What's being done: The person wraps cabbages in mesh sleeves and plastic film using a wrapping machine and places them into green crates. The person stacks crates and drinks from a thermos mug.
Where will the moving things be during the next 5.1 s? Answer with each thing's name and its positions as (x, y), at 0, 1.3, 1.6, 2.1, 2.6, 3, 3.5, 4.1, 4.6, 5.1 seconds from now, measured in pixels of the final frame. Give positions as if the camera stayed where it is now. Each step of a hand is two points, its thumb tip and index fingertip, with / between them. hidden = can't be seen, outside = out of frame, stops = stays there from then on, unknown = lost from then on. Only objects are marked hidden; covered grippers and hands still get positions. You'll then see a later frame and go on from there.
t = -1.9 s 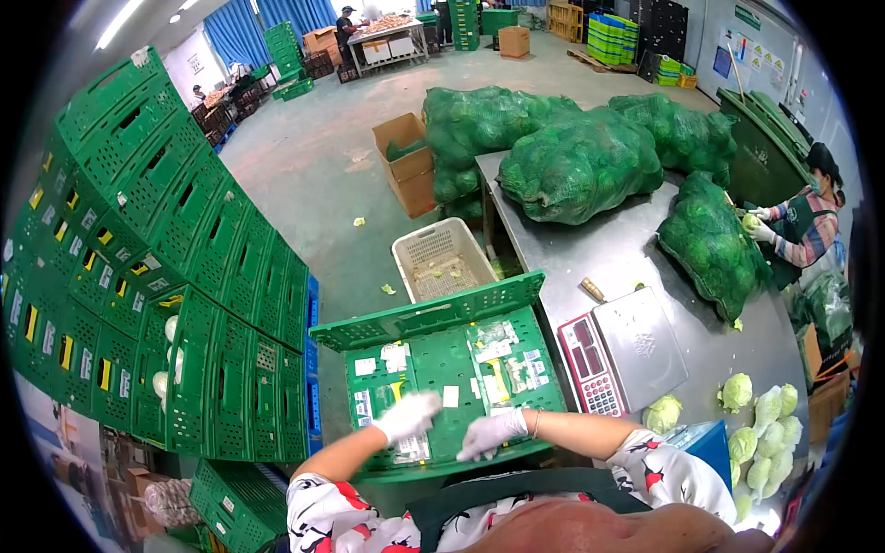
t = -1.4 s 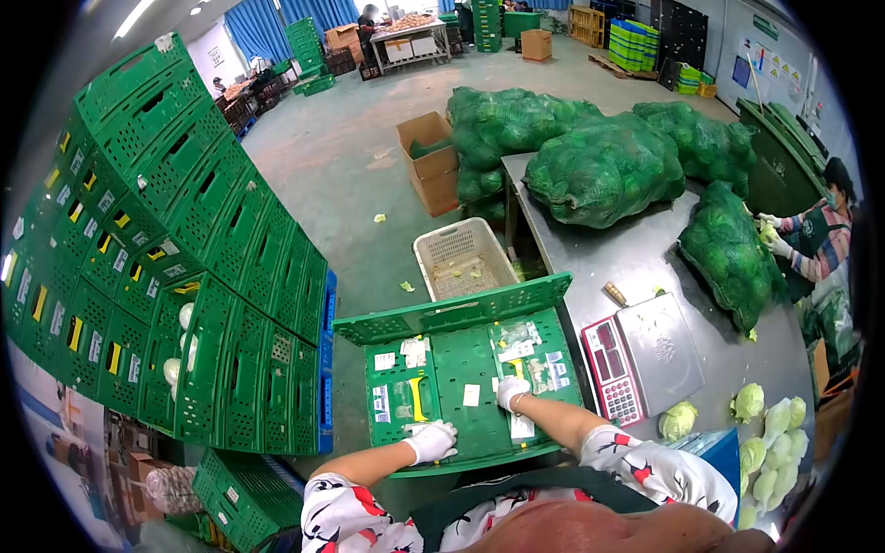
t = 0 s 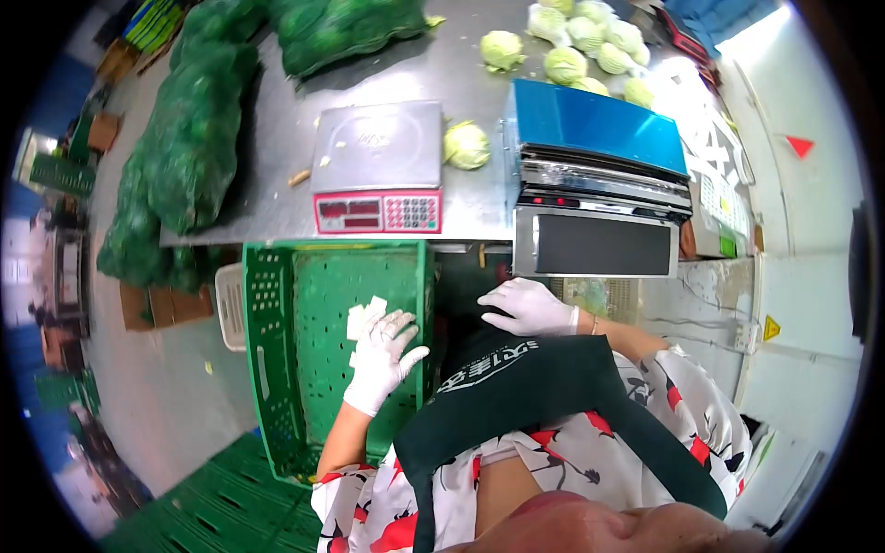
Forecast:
pale green cabbage: (502, 51) (489, 53) (523, 50) (628, 126) (625, 128) (625, 128) (609, 135) (615, 136) (618, 139) (610, 131)
white foam mesh sleeve: hidden (687, 134) (719, 138) (718, 185) (663, 163) (651, 205) (603, 135) (608, 140) (615, 137) (610, 131)
left hand: (416, 344)/(411, 320) (500, 40)/(474, 45) (527, 44)/(514, 39) (633, 156)/(632, 103) (624, 156)/(630, 150) (630, 200)/(634, 204) (582, 105)/(569, 109) (597, 103)/(606, 108) (608, 124)/(591, 115) (556, 174)/(536, 141)
right hand: (484, 316)/(482, 301) (697, 153)/(698, 150) (742, 117)/(746, 116) (697, 123)/(693, 120) (665, 163)/(656, 153) (692, 194)/(669, 185) (636, 134)/(627, 139) (634, 110)/(630, 108) (632, 132)/(629, 124) (644, 187)/(666, 182)

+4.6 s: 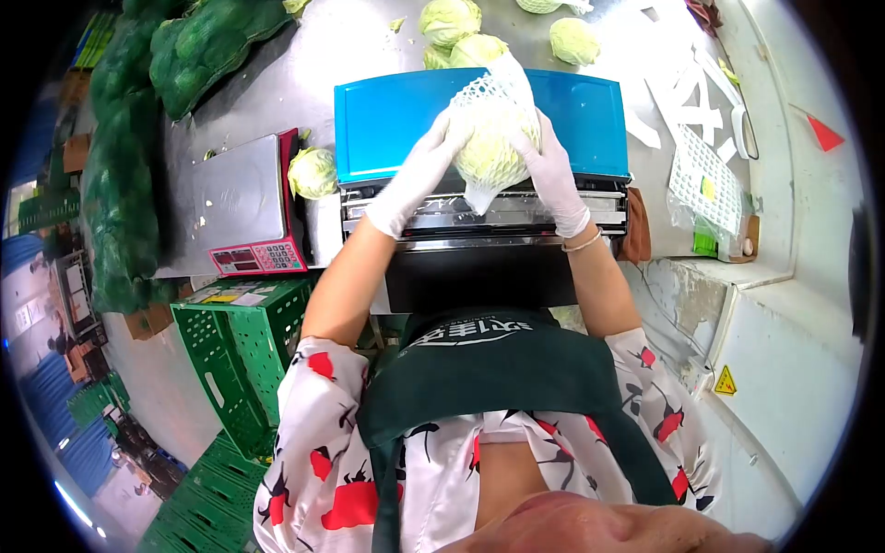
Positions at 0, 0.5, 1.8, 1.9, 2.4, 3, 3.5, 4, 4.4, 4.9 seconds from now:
pale green cabbage: (494, 141) (480, 131) (475, 119) (482, 150) (488, 294) (492, 298) (487, 316) (479, 360) (360, 327) (265, 342)
white foam mesh sleeve: (494, 135) (480, 131) (475, 119) (482, 150) (488, 294) (492, 298) (487, 316) (479, 360) (360, 327) (265, 342)
clear plastic film sheet: hidden (471, 215) (476, 130) (482, 158) (481, 286) (476, 296) (486, 317) (478, 360) (354, 333) (265, 344)
left hand: (466, 127)/(456, 104) (396, 211)/(359, 177) (469, 167)/(445, 89) (474, 184)/(451, 121) (467, 284)/(475, 286) (412, 300)/(421, 285) (457, 333)/(455, 329) (492, 289)/(504, 267) (314, 294)/(347, 280) (233, 333)/(251, 324)
right hand: (511, 133)/(526, 106) (554, 199)/(596, 188) (489, 157)/(494, 84) (498, 170)/(501, 115) (511, 270)/(492, 276) (534, 324)/(533, 316) (513, 318)/(516, 310) (482, 326)/(462, 312) (470, 337)/(467, 323) (609, 230)/(606, 222)

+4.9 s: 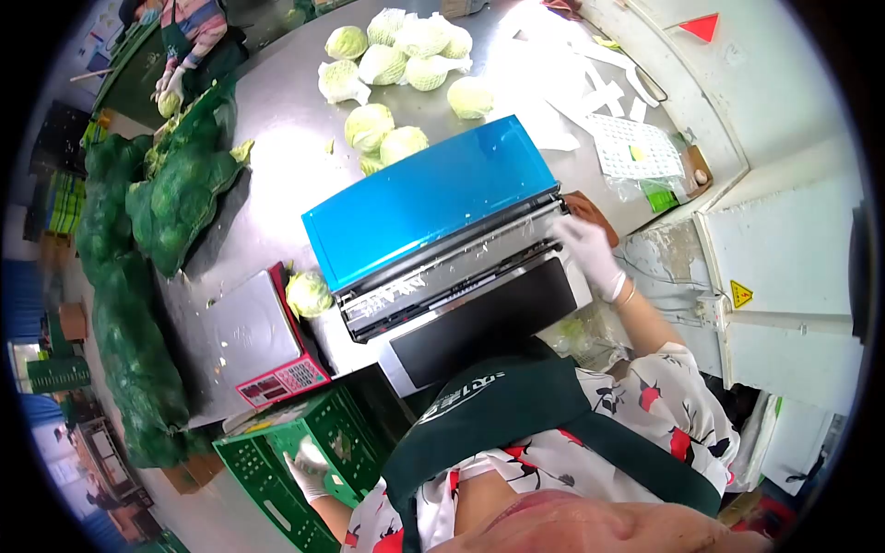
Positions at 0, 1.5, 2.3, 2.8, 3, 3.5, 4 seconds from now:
pale green cabbage: (312, 453) hidden (295, 440) stops
white foam mesh sleeve: (312, 453) hidden (296, 442) stops
cabbage in white mesh sleeve: (340, 82) (346, 81) (438, 191) (438, 191) (438, 191) (439, 185) (476, 269)
clear plastic film sheet: (312, 453) hidden (296, 442) stops
clear plastic film sheet: hidden hidden (456, 262) (445, 273) (459, 276) (439, 189) (472, 269)
left hand: (279, 454)/(294, 444) (326, 75)/(340, 76) (380, 281)/(347, 265) (383, 296)/(367, 277) (393, 312)/(398, 299) (437, 237)/(394, 159) (455, 278)/(446, 257)
right hand: (555, 232)/(550, 228) (480, 69)/(477, 56) (512, 196)/(531, 164) (510, 236)/(512, 222) (543, 255)/(536, 254) (470, 209)/(440, 139) (490, 269)/(476, 236)

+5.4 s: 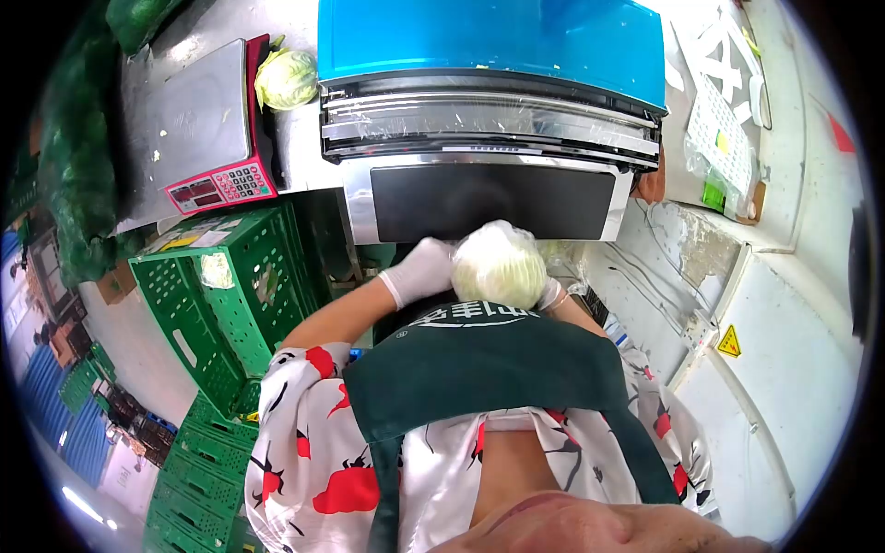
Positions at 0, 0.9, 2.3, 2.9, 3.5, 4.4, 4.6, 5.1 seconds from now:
cabbage in white mesh sleeve: (498, 268) (478, 244) hidden hidden (251, 359) stops
cabbage in white mesh sleeve: hidden hidden outside outside outside (483, 2) (483, 2) (491, 7)
clear plastic film sheet: (498, 268) (437, 304) hidden hidden (251, 359) stops
clear plastic film sheet: hidden hidden hidden hidden hidden (505, 138) (567, 175) (493, 19)
left hand: (466, 269)/(466, 262) (295, 303)/(300, 183) (153, 209)/(135, 199) outside (526, 30)/outside (405, 161)/(421, 139) (394, 252)/(406, 128) (491, 33)/outside
right hand: (487, 259)/(475, 256) (462, 203)/(387, 230) unknown

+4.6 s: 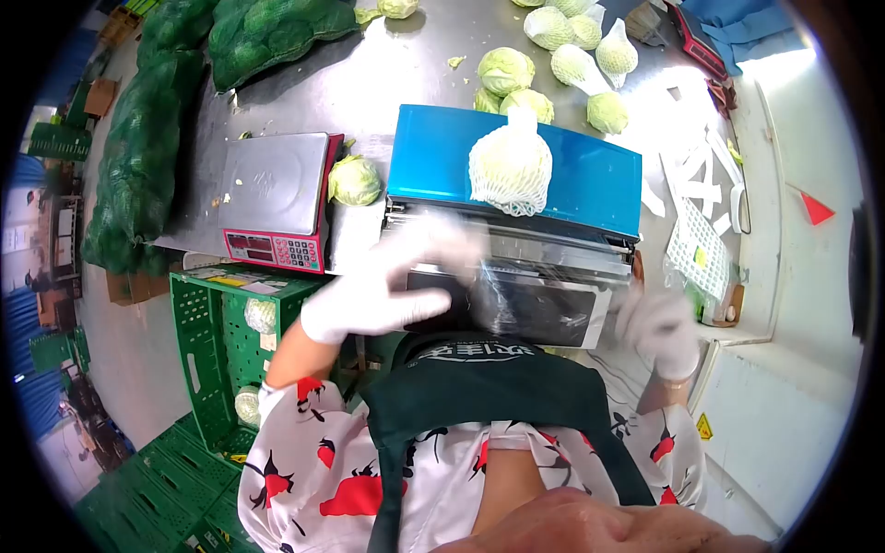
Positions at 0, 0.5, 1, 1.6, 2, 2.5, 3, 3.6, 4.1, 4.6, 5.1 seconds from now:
cabbage in white mesh sleeve: (510, 167) (516, 168) (504, 324) (493, 318) (464, 354) (493, 388) (443, 364) (238, 361) hidden hidden hidden
cabbage in white mesh sleeve: (548, 26) (548, 26) (548, 26) (548, 26) (548, 26) (548, 26) (548, 26) (548, 26) (548, 24) (530, 23) (523, 26)
clear plastic film sheet: (539, 283) (514, 178) (507, 319) (493, 319) (463, 356) (495, 387) (452, 358) (238, 361) hidden hidden hidden
left hand: (449, 312)/(468, 253) (513, 189)/(502, 136) (493, 292)/(499, 311) (430, 322)/(436, 313) (430, 346)/(437, 350) (481, 346)/(497, 327) (431, 335)/(457, 331) (206, 354)/(226, 342) (225, 275)/(209, 265) (290, 216)/(291, 193) (307, 231)/(305, 208)
right hand: (621, 323)/(623, 297) (527, 196)/(540, 141) (532, 312)/(512, 306) (556, 341)/(550, 340) (510, 361)/(512, 365) (472, 351)/(458, 345) (463, 312)/(458, 304) (582, 115)/(598, 111) (541, 16)/(576, 16) (515, 37)/(528, 4) (526, 8)/(525, 13)

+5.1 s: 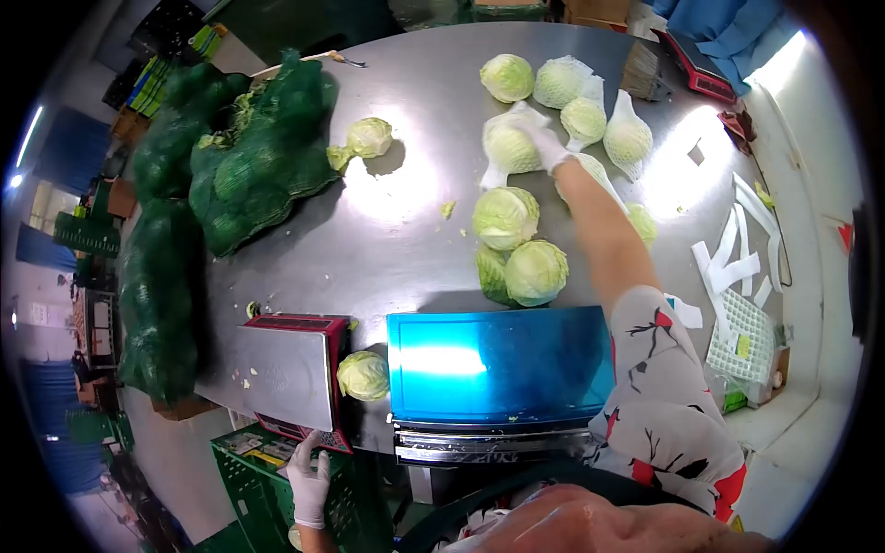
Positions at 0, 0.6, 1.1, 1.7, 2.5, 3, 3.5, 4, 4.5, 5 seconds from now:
cabbage in white mesh sleeve: (514, 142) (552, 400) (562, 416) (562, 416) (552, 438) (520, 520) (522, 507) (524, 509) outside outside
clear plastic film sheet: hidden hidden (527, 458) (543, 536) (549, 438) (521, 509) (514, 501) (524, 506) outside (400, 549)
left hand: (323, 454)/(316, 434) (545, 402)/(515, 339) (438, 461)/(401, 438) outside (539, 460)/(531, 407) (506, 510)/(519, 511) (463, 523)/(471, 515) (482, 516)/(481, 518) (523, 526)/(527, 493) (376, 525)/(411, 527)
right hand: (511, 122)/(513, 121) (575, 368)/(567, 343) (630, 441)/(661, 424) (628, 542)/(623, 538) (570, 459)/(573, 404) (536, 522)/(528, 510) (571, 519)/(578, 499) (562, 503)/(565, 501) (520, 537)/(513, 538) (520, 508)/(516, 496)

